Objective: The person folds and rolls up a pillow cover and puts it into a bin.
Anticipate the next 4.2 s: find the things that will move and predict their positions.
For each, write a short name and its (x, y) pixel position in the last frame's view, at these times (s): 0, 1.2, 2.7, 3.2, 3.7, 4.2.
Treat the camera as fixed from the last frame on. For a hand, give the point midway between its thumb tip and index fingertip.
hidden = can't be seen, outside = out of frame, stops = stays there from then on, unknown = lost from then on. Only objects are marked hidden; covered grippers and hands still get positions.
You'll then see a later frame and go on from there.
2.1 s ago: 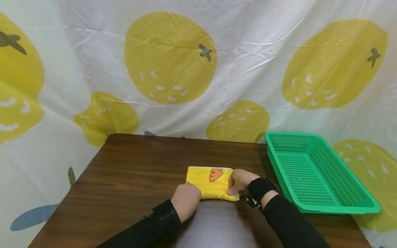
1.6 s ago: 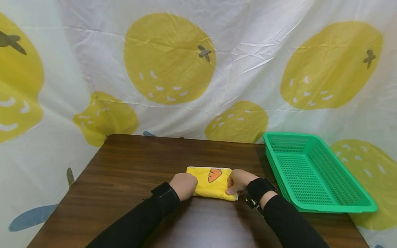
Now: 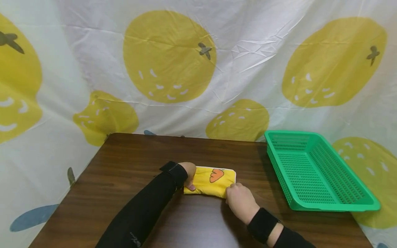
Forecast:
right hand: (224, 193) (226, 182) stops

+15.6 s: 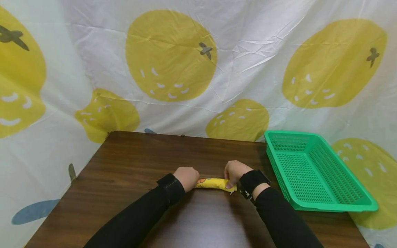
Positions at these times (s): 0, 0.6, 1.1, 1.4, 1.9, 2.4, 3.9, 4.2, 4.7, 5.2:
yellow carrot-print pillow cover: (211, 183) (211, 183) (211, 183) (211, 184) (211, 184) (211, 184) (212, 187) (212, 188) (211, 192) (210, 189)
right hand: (223, 180) (223, 180) (223, 181) (223, 181) (223, 182) (223, 182) (215, 185) (215, 187) (212, 192) (216, 190)

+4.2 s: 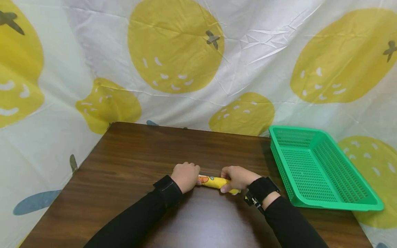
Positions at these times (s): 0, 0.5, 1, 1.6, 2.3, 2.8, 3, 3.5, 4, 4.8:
yellow carrot-print pillow cover: (214, 183) (213, 187) (213, 183) (205, 188) (208, 204) (210, 211) (209, 213) (216, 199) (293, 137) (296, 172)
left hand: (195, 175) (195, 179) (193, 172) (198, 167) (202, 186) (200, 191) (198, 193) (203, 183) (202, 181) (201, 185)
right hand: (218, 182) (215, 186) (219, 185) (208, 191) (204, 200) (206, 211) (204, 213) (216, 201) (283, 144) (287, 173)

